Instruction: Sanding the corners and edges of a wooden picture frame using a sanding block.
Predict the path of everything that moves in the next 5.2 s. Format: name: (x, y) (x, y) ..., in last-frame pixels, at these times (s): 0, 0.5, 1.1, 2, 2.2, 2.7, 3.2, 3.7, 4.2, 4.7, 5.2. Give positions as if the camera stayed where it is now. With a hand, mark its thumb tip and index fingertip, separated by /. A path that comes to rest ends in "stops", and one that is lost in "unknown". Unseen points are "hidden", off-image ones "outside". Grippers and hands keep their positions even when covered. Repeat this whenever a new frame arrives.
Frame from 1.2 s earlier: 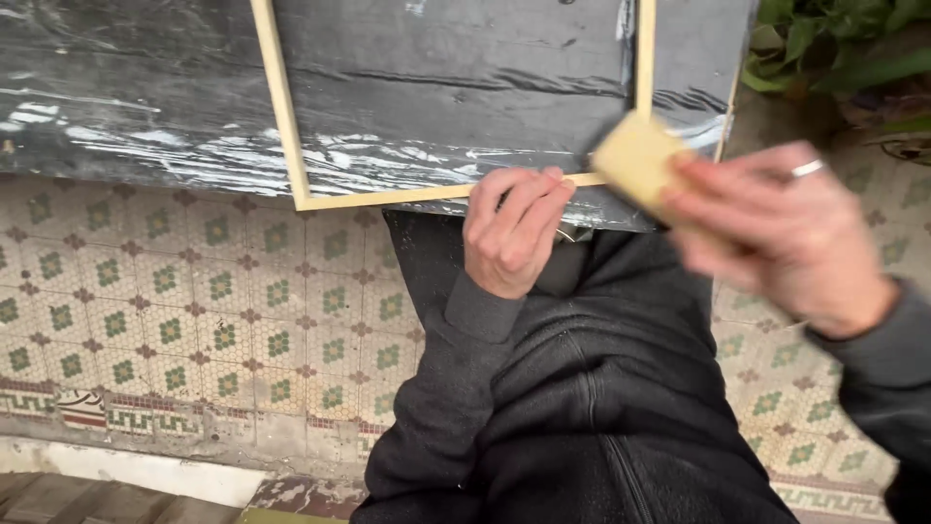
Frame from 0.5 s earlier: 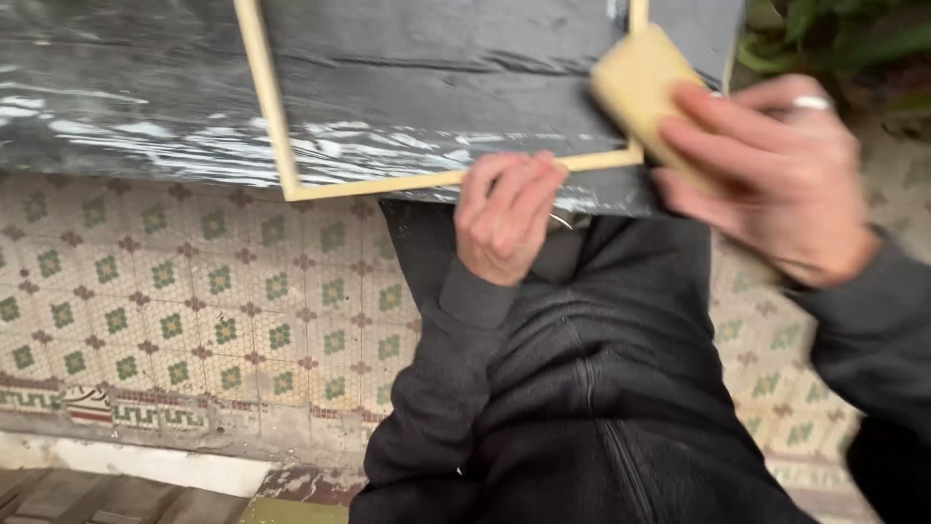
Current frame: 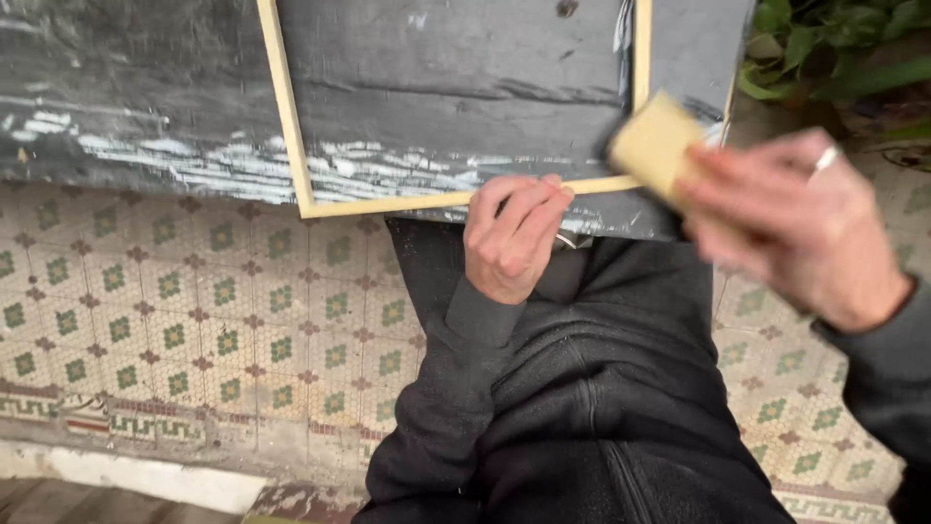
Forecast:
yellow sanding block: (687, 170) (648, 183) (639, 175) (657, 169) (634, 120) (691, 118) (676, 178) (623, 169) (635, 122) (680, 140) (662, 181)
right hand: (674, 227)/(670, 180) (660, 226)/(655, 176) (651, 224)/(641, 171) (666, 218)/(653, 160) (661, 193)/(655, 138) (678, 200)/(676, 144) (667, 227)/(658, 178) (648, 212)/(639, 164) (653, 196)/(646, 147) (677, 214)/(663, 160) (676, 227)/(659, 176)

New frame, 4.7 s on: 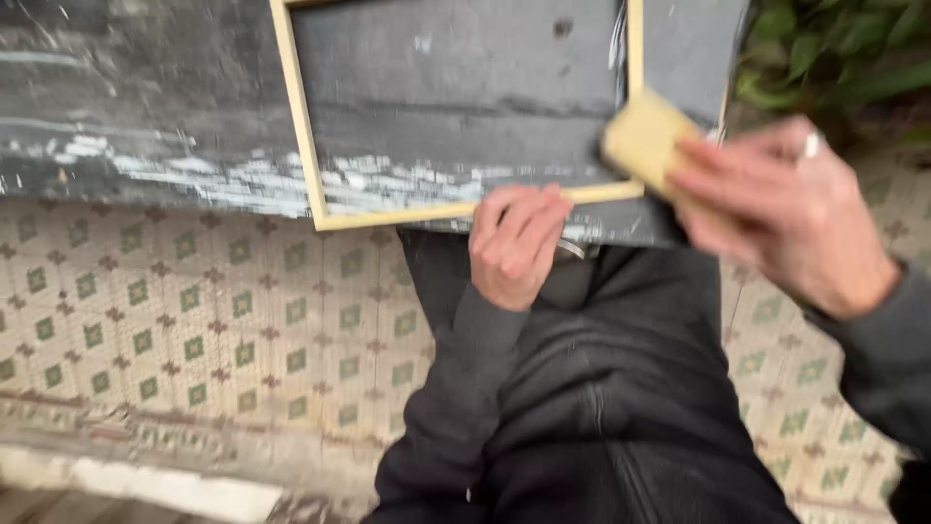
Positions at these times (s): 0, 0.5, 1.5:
yellow sanding block: (678, 164) (660, 202) (667, 158)

